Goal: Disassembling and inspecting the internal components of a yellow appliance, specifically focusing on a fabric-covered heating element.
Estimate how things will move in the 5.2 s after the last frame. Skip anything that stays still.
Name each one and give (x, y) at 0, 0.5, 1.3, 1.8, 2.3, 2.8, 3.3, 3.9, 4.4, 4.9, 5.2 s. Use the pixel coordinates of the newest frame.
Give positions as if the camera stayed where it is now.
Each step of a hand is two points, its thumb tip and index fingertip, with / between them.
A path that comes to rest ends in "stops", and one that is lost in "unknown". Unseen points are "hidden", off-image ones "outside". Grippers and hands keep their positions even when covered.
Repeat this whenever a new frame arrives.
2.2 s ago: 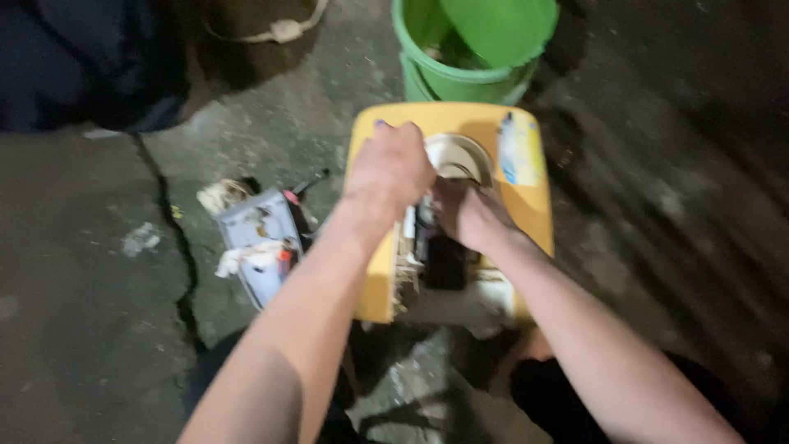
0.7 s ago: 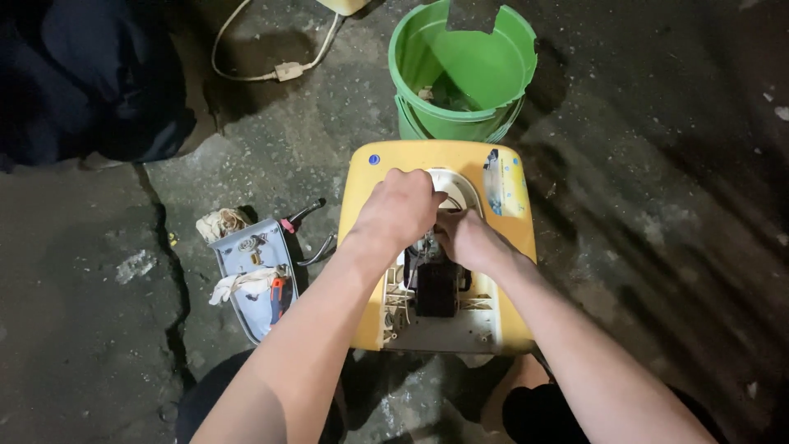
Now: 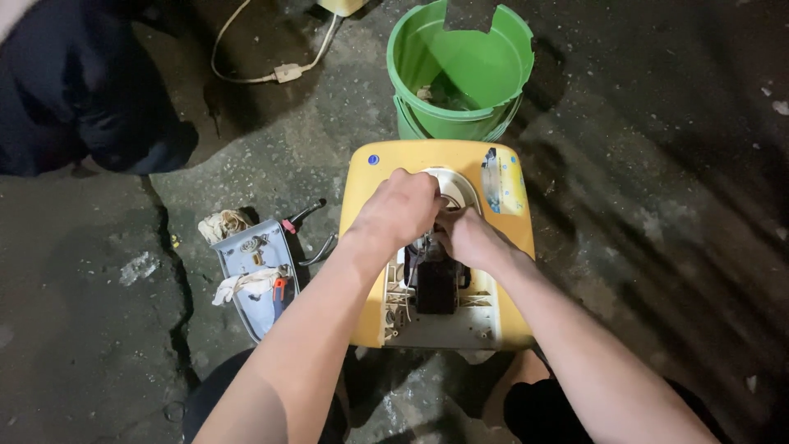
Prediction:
left hand: (432, 203)/(427, 205) (440, 211)/(439, 208) (435, 209)/(440, 205) (430, 205)/(429, 209) (422, 202)/(428, 206) (426, 212)/(425, 208) (428, 216)/(428, 211) (434, 196)/(444, 198) (446, 208)/(453, 207) stops
right hand: (435, 238)/(441, 234) (432, 237)/(440, 232) (434, 234)/(442, 232) (434, 234)/(439, 231) (428, 232)/(436, 226) (434, 234)/(442, 227) (444, 254)/(448, 249) (434, 221)/(440, 226) (440, 230)/(447, 230) (439, 232)/(450, 233) (432, 236)/(446, 235)

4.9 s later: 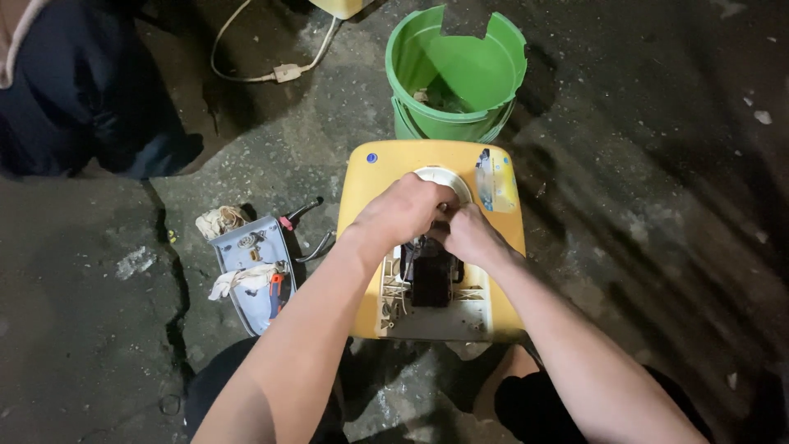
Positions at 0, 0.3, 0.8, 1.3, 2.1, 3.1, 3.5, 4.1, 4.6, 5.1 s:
left hand: (441, 211)/(448, 209) (443, 208)/(447, 207) (430, 214)/(441, 209) (440, 212)/(446, 207) (437, 212)/(441, 208) (437, 208)/(442, 209) (430, 208)/(434, 207) (433, 218)/(440, 207) (435, 212)/(439, 201) (435, 202)/(435, 200)
right hand: (434, 228)/(445, 229) (428, 233)/(441, 231) (424, 241)/(441, 235) stops

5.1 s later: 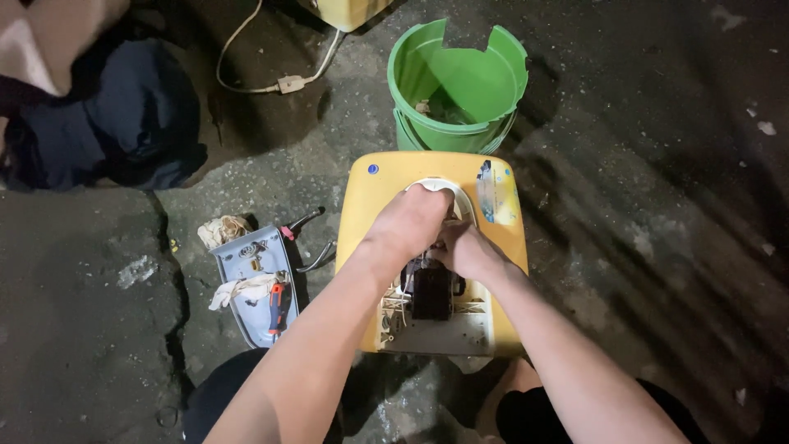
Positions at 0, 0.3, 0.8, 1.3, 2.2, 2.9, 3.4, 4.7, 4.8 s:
slim metal hand tool: hidden hidden hidden hidden (440, 213) (400, 205) (434, 228) hidden hidden
left hand: (435, 216)/(435, 213) (438, 226)/(447, 224) (439, 225)/(440, 223) (432, 236)/(446, 224) (434, 224)/(434, 210) (403, 214)/(405, 204) (435, 234)/(435, 231) (428, 224)/(442, 216) (429, 222)/(440, 214)
right hand: (430, 254)/(443, 255) (431, 255)/(442, 253) (434, 253)/(442, 251) (438, 253)/(444, 249) (455, 251)/(461, 245) (456, 279)/(437, 253) (437, 248)/(434, 228) (429, 247)/(442, 241) (426, 247)/(438, 238)

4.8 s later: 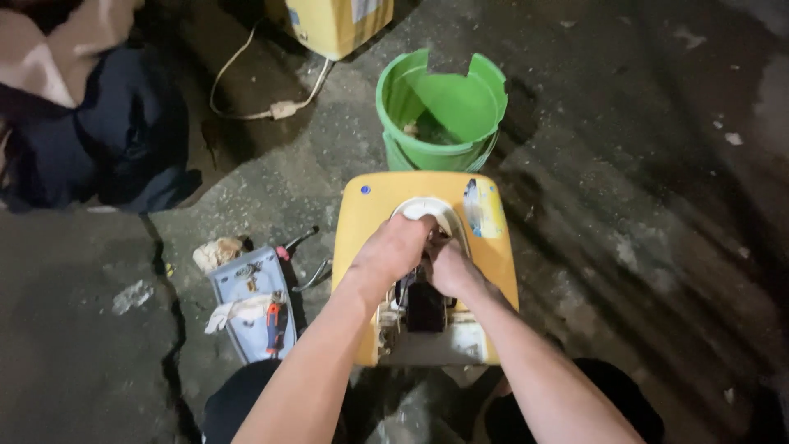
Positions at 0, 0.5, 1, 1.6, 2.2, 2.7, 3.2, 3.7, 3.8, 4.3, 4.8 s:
left hand: (418, 237)/(428, 229) (420, 245)/(429, 236) (420, 238)/(433, 228) (418, 239)/(427, 229) (417, 240)/(414, 230) (409, 231)/(406, 223) (421, 244)/(422, 235) (419, 238)/(429, 228) (417, 238)/(426, 229) (415, 239)/(416, 224) (420, 229)/(419, 216)
right hand: (416, 261)/(428, 252) (425, 266)/(435, 250) (431, 262)/(431, 252) (421, 263)/(432, 253) (434, 267)/(431, 260) (436, 287)/(439, 276) (434, 276)/(441, 274) (423, 257)/(426, 256) (421, 257)/(426, 256) (415, 257)/(425, 253) (424, 265)/(439, 253)

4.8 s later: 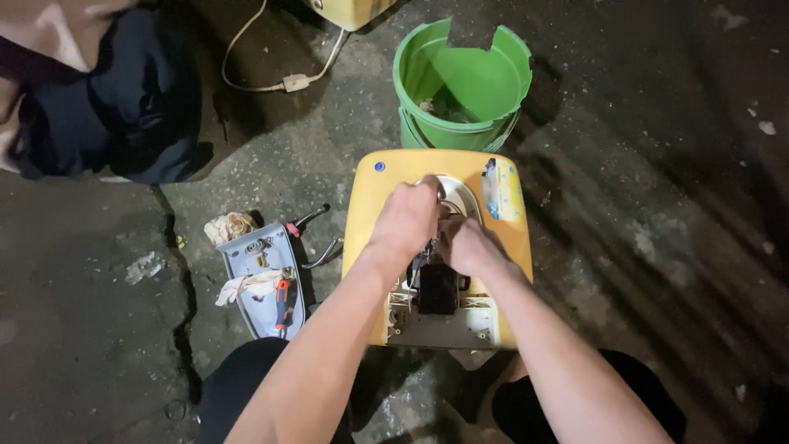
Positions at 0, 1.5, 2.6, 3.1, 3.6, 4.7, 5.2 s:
slim metal hand tool: (439, 196) (433, 201) (417, 183) (428, 198) (429, 199) hidden (397, 187)
left hand: (432, 211)/(431, 197) (429, 212)/(426, 204) (429, 197)/(417, 186) (428, 212)/(425, 200) (432, 212)/(425, 201) (422, 214)/(416, 208) (387, 176)/(387, 168)
right hand: (435, 247)/(450, 236) (439, 250)/(443, 235) (428, 246)/(430, 246) (430, 236)/(432, 224) (447, 233)/(446, 227) (418, 237)/(426, 230) (434, 241)/(440, 236)

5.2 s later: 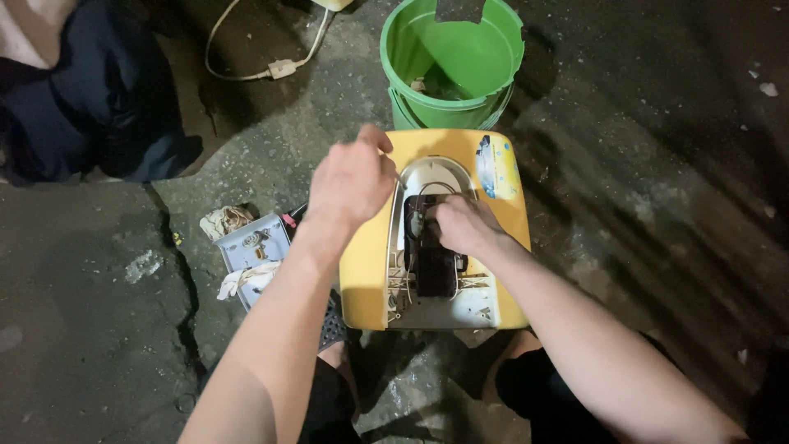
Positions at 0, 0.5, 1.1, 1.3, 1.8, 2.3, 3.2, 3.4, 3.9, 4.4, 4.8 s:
slim metal hand tool: (393, 174) (387, 174) (353, 147) (303, 144) (410, 210) (426, 194) hidden hidden (415, 160) (434, 184) (435, 191)
left hand: (382, 162)/(382, 154) (371, 164)/(376, 161) (330, 147)/(342, 136) (280, 150)/(295, 134) (405, 210)/(405, 209) (432, 201)/(424, 200) (431, 198)/(439, 188) (430, 197)/(441, 189) (421, 167)/(409, 163) (434, 190)/(430, 184) (435, 198)/(431, 188)
right hand: (434, 228)/(440, 223) (436, 224)/(444, 220) (449, 237)/(446, 232) (448, 234)/(432, 224) (448, 236)/(451, 229) (432, 234)/(434, 223) (438, 223)/(438, 220) (441, 223)/(441, 221) (455, 254)/(443, 243) (446, 239)/(445, 237) (435, 229)/(442, 225)

